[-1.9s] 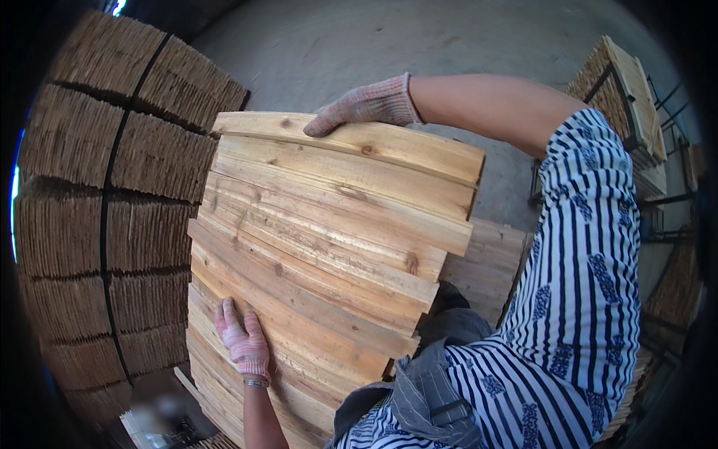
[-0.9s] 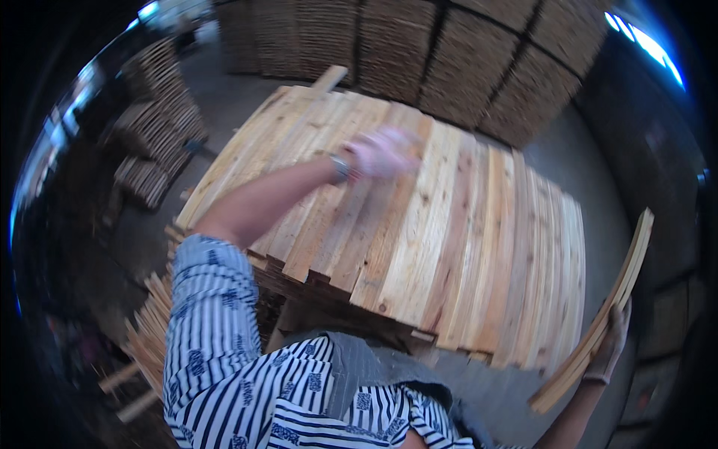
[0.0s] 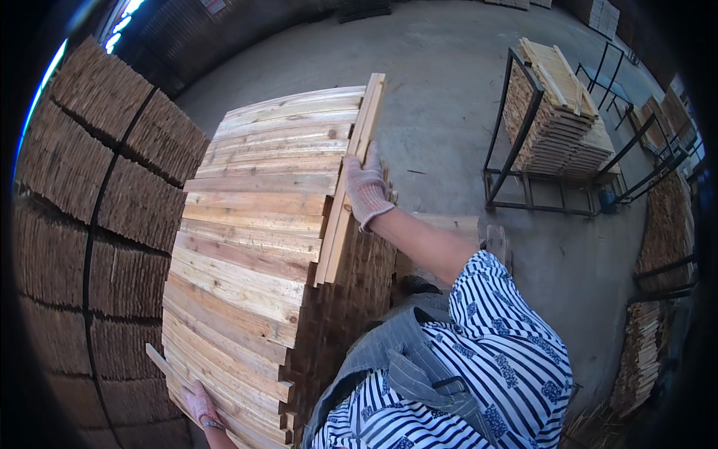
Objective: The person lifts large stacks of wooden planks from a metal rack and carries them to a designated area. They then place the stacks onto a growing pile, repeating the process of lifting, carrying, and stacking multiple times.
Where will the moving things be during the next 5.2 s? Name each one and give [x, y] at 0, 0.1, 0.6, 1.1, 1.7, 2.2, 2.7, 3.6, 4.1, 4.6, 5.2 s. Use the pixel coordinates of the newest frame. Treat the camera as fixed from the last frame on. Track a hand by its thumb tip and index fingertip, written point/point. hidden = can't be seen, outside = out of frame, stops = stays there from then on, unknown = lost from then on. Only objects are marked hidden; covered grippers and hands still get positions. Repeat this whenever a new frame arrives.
bundle of short wooden strips: [350, 174] [351, 174] [344, 177] [341, 180] [352, 187] [340, 226] [330, 251] [241, 274] stops
long thin wooden strip: [193, 395] [193, 395] [193, 395] [193, 395] [193, 395] [207, 408] [212, 407] outside [318, 448] [305, 426] [303, 429]
left hand: [194, 381]/[180, 385] [194, 381]/[181, 383] [194, 381]/[181, 384] [194, 382]/[181, 384] [195, 384]/[182, 385] [195, 383]/[182, 384] [195, 380]/[181, 380] outside outside outside outside/[314, 448]
right hand: [351, 156]/[376, 143] [356, 154]/[379, 144] [345, 159]/[369, 148] [344, 161]/[366, 149] [352, 161]/[375, 149] [332, 196]/[357, 173] [326, 223]/[354, 205] [251, 274]/[220, 277] [248, 275]/[218, 282] [251, 273]/[220, 280] [249, 269]/[220, 279]

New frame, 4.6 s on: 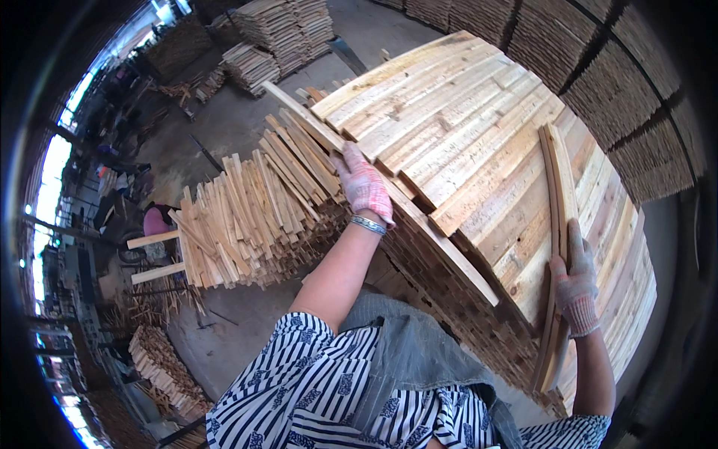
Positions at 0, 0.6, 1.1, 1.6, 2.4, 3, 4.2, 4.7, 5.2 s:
bundle of short wooden strips: [563, 247] [566, 247] [565, 249] [566, 251] [530, 145] [547, 183] [533, 160] [535, 161] [539, 158]
long thin wooden strip: [379, 185] [378, 184] [380, 172] [389, 173] [472, 63] [523, 145] [522, 137] [520, 139] [523, 130]
left hand: [343, 143]/[333, 149] [345, 144]/[337, 154] [351, 134]/[344, 143] [368, 136]/[350, 148] [508, 72]/[484, 48] [350, 66]/[323, 61] [451, 39]/[464, 19] [465, 42]/[464, 19] [470, 32]/[476, 16]
right hand: [560, 260]/[576, 221] [562, 258]/[575, 219] [561, 259]/[576, 221] [559, 260]/[575, 220] [504, 157]/[544, 93] [538, 190]/[565, 149] [531, 194]/[560, 151] stops

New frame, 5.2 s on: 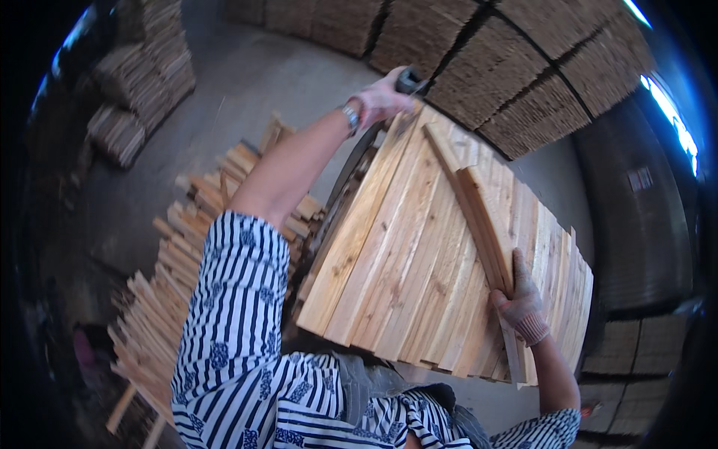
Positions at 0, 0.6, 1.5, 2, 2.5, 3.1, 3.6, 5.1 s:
bundle of short wooden strips: [501, 260] [510, 264] [503, 264] [496, 269] [519, 260] [522, 236] [523, 232] [517, 286]
long thin wooden strip: [486, 238] [492, 240] [485, 244] [481, 251] [499, 224] hidden hidden [507, 275]
pair of wooden slats: [222, 289] [222, 289] [222, 289] [222, 289] [222, 289] [222, 289] [200, 264] [134, 343]
left hand: [419, 111]/[418, 76] [408, 117]/[411, 98] [393, 142]/[380, 98] [240, 284]/[248, 277] [255, 356]/[254, 356] [265, 274]/[241, 282] [249, 282]/[247, 283] [169, 342]/[168, 287]
right hand: [501, 298]/[522, 254] [514, 298]/[528, 253] [503, 295]/[523, 252] [499, 285]/[519, 240] [524, 282]/[534, 241] [510, 293]/[541, 249] [515, 290]/[540, 248] [513, 289]/[529, 243]

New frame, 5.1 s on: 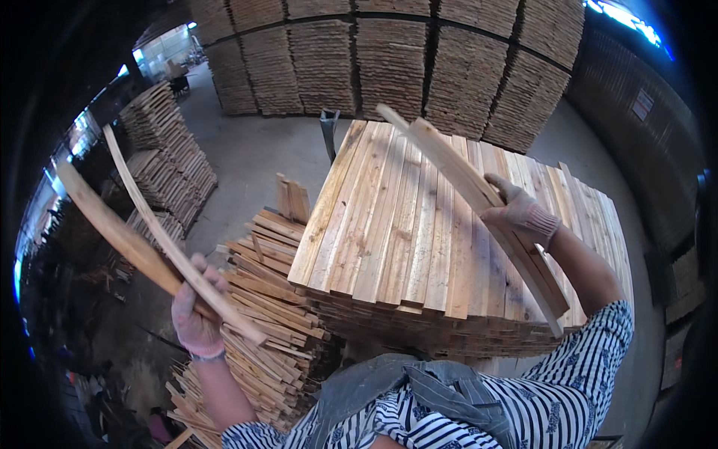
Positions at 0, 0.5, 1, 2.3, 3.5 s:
bundle of short wooden strips: [494, 213] [522, 58] [497, 89] [568, 91] [552, 253]
long thin wooden strip: [477, 208] [489, 2] [466, 16] [509, 15] [480, 139]
pair of wooden slats: [163, 253] outside [507, 85] [486, 51] [456, 124]
left hand: [189, 285]/[194, 257] [458, 113]/[447, 78] [487, 116]/[485, 96] [516, 63]/[495, 25] [461, 145]/[470, 130]
right hand: [485, 215]/[485, 172] [508, 136]/[531, 55] [484, 143]/[490, 104] [554, 144]/[553, 115] [571, 277]/[568, 245]

